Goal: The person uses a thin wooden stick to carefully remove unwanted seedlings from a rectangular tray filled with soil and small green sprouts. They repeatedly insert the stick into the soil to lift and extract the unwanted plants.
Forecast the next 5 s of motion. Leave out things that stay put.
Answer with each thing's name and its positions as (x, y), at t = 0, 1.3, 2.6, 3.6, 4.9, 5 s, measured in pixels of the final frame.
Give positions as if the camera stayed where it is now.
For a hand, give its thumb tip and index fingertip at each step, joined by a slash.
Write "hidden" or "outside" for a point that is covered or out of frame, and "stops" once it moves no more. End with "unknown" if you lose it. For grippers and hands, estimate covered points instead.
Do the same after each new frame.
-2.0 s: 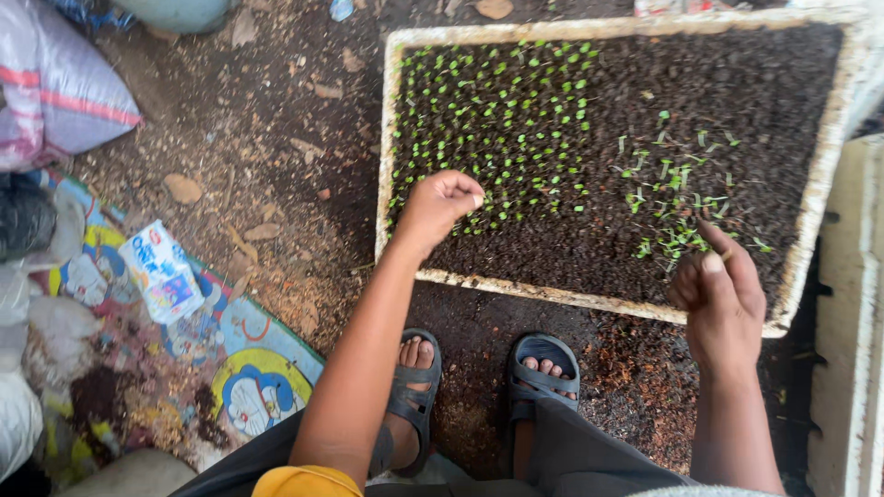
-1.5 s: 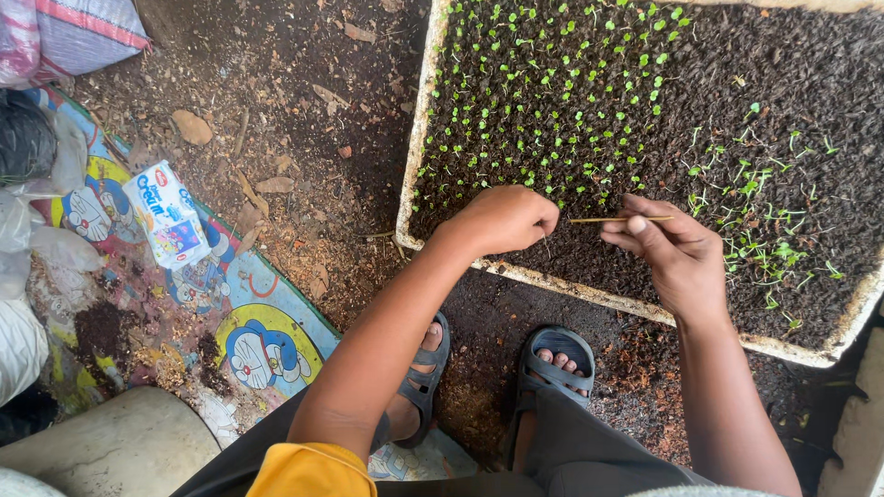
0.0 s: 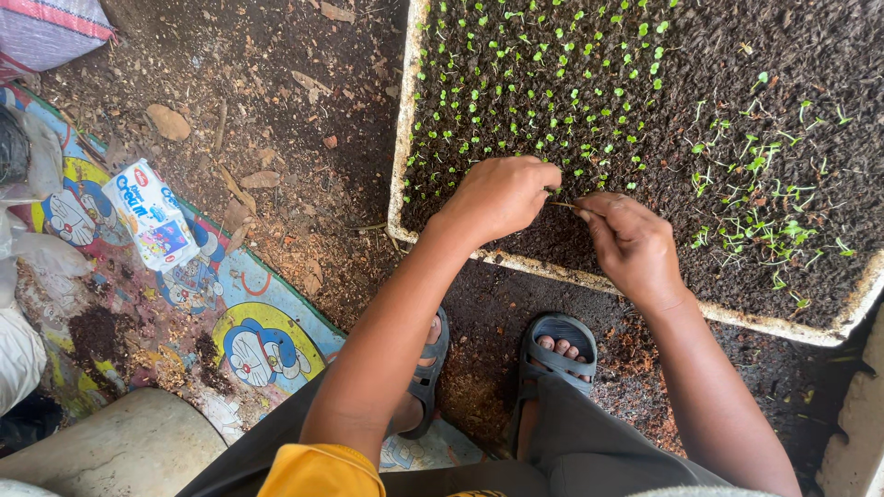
thin wooden stick: (569, 206) outside (871, 369) (780, 340) (767, 335) (768, 335)
small green seedling: hidden hidden (753, 323) (728, 326) stops
left hand: (537, 186)/(556, 191) (721, 302)/(727, 288) (733, 318)/(747, 315) (724, 332)/(763, 333) (720, 325)/(755, 320) (721, 328)/(762, 325)
right hand: (581, 210)/(576, 203) outside (806, 347)/(838, 309) (727, 341)/(733, 331) (711, 336)/(720, 328) (711, 337)/(720, 329)

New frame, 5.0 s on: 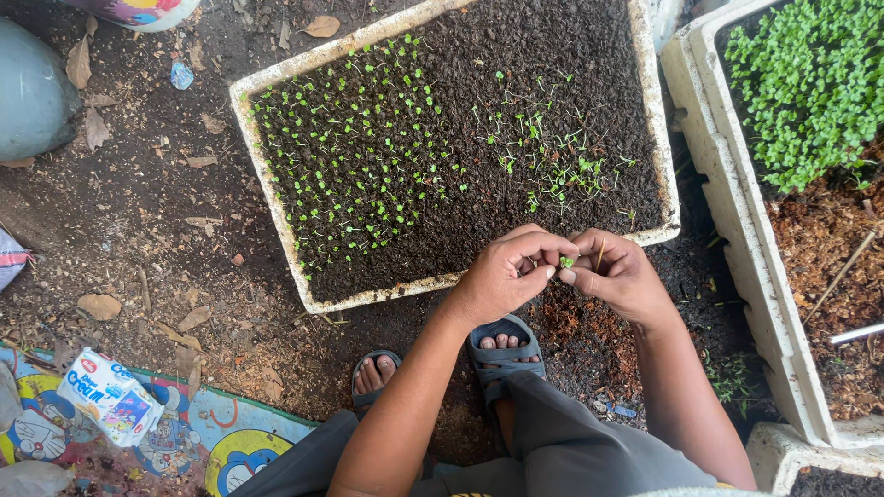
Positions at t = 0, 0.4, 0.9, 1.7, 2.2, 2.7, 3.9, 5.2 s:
thin wooden stick: (601, 254) (601, 256) (589, 236) (501, 209) (461, 209) (457, 209) (452, 219) (632, 209)
small green seedling: (565, 261) (569, 262) (558, 258) (384, 233) hidden hidden hidden hidden
left hand: (549, 266)/(570, 250) (554, 268)/(560, 259) (543, 262)/(549, 252) (383, 231)/(383, 226) (412, 226)/(418, 224) (409, 224)/(415, 223) (378, 230)/(381, 232) (560, 194)/(579, 190)
right hand: (565, 276)/(568, 267) (562, 270)/(569, 262) (586, 244)/(586, 237) (506, 210)/(498, 196) (464, 208)/(464, 200) (460, 207)/(459, 200) (460, 220)/(461, 212) (645, 207)/(649, 202)

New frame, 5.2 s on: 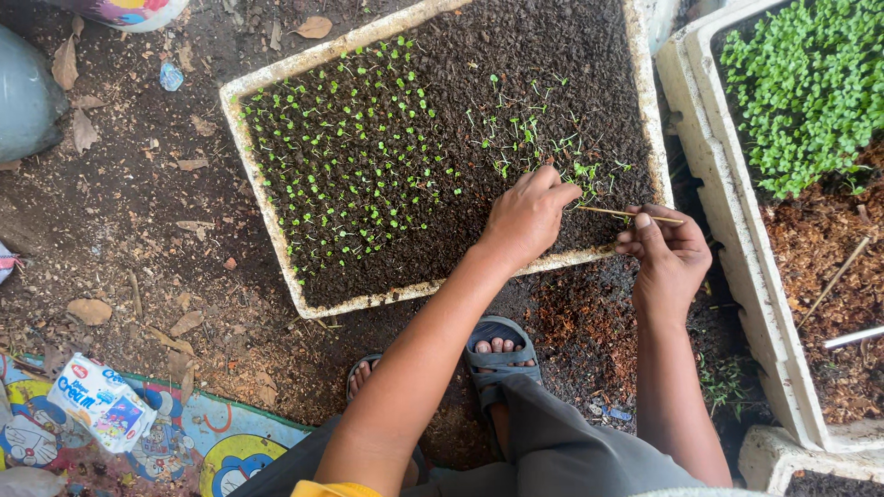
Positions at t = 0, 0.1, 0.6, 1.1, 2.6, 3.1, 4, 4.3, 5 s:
thin wooden stick: (628, 214) (626, 213) (626, 210) (569, 215) (461, 207) (460, 208) (521, 203) (703, 232) (677, 223)
left hand: (556, 199)/(576, 195) (563, 198)/(582, 197) (551, 196)/(563, 201) (399, 207)/(398, 199) (423, 215)/(426, 199) (423, 215)/(426, 200) (414, 243)/(406, 255) (523, 248)/(526, 242) (611, 250)/(602, 228)
right hand: (642, 213)/(646, 208) (640, 211)/(644, 206) (643, 210)/(648, 203) (579, 213)/(584, 206) (463, 204)/(463, 198) (464, 204)/(462, 199) (528, 207)/(531, 201) (720, 234)/(728, 236) (696, 222)/(694, 223)

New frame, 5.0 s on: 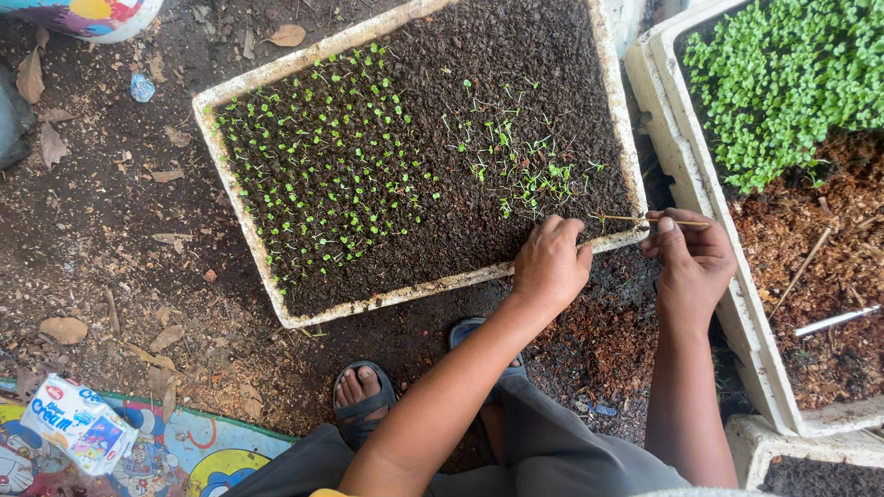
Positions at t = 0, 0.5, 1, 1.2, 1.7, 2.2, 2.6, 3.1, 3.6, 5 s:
thin wooden stick: (649, 220) (634, 236) (574, 222) (511, 204) (457, 195) (457, 197) (450, 199) (434, 208) (642, 202) (605, 211)
left hand: (589, 248)/(579, 227) (579, 246)/(575, 238) (419, 247)/(423, 245) (374, 220)/(380, 209) (412, 211)/(435, 180) (419, 205)/(442, 174) (415, 209)/(436, 175) (351, 247)/(347, 211) (422, 251)/(414, 264) (540, 205)/(558, 204)
right hand: (666, 218)/(665, 219) (643, 232)/(643, 229) (584, 219)/(589, 214) (518, 201)/(520, 193) (458, 194)/(458, 185) (461, 193)/(459, 184) (457, 197)/(452, 191) (436, 208)/(432, 205) (652, 202)/(660, 200) (616, 208)/(621, 203)

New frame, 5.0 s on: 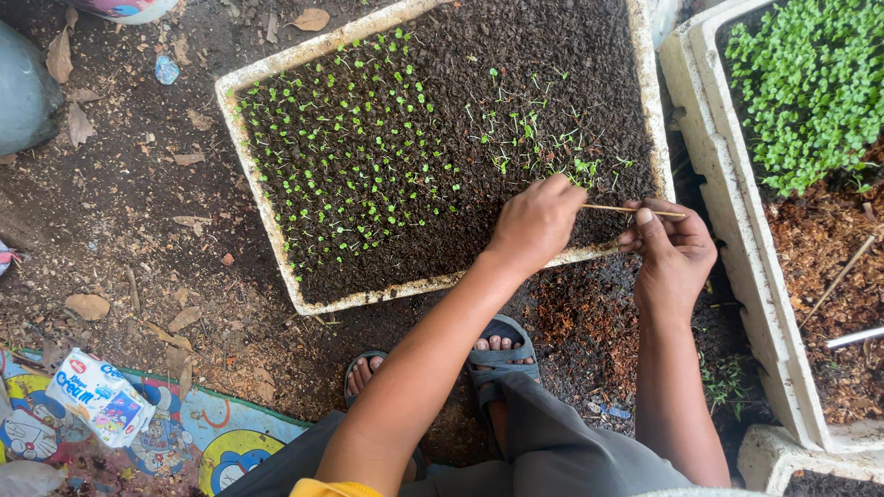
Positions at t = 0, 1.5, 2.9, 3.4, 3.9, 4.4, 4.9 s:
thin wooden stick: (633, 210) (638, 244) (315, 263) (308, 272) (310, 272) (307, 274) (294, 291)
left hand: (564, 202)/(584, 201) (370, 241)/(382, 250) (288, 297)/(294, 294) (282, 288)/(291, 287) (277, 289)/(287, 287) (277, 292)/(284, 287) (261, 285)/(261, 288)
right hand: (646, 207)/(650, 202) (625, 262)/(612, 253) (317, 258)/(320, 251) (309, 269)/(311, 263) (310, 267)/(313, 261) (308, 272)/(309, 268) (300, 291)/(293, 288)

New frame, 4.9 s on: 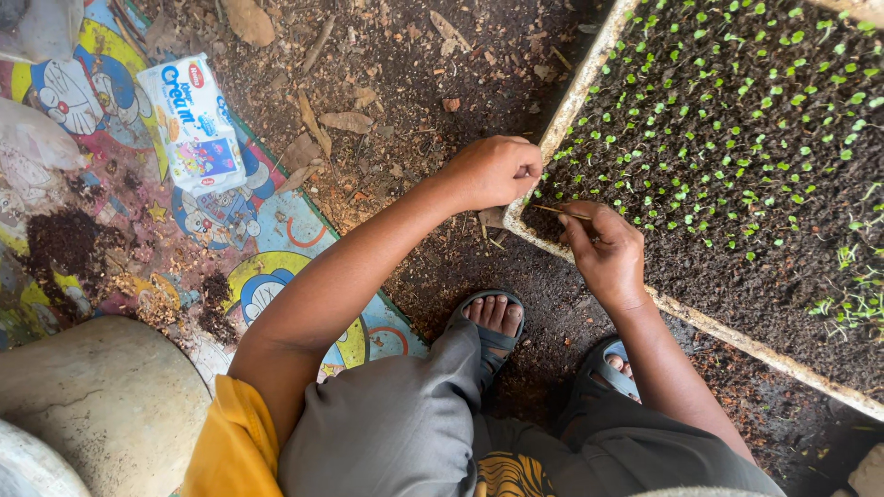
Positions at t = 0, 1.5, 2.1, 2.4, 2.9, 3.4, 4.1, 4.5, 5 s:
thin wooden stick: (562, 211) outside outside (725, 265) (672, 305) (690, 310) (711, 304) (746, 320) (785, 337)
small green seedling: hidden hidden hidden (648, 292) (627, 257) (655, 285) (637, 284) (583, 237) (543, 174)
left hand: (531, 177)/(530, 180) (597, 311)/(596, 311) (637, 273)/(647, 264) (648, 312)/(648, 288) (634, 270)/(630, 263) (648, 294)/(665, 274) (626, 280)/(629, 271) (574, 239)/(578, 236) (529, 170)/(534, 171)
right hand: (567, 216)/(566, 209) outside (853, 260)/(852, 251) (670, 297)/(660, 279) (624, 314)/(652, 259) (663, 293)/(661, 286) (670, 309)/(668, 298) (703, 374)/(724, 352) (761, 342)/(739, 343)

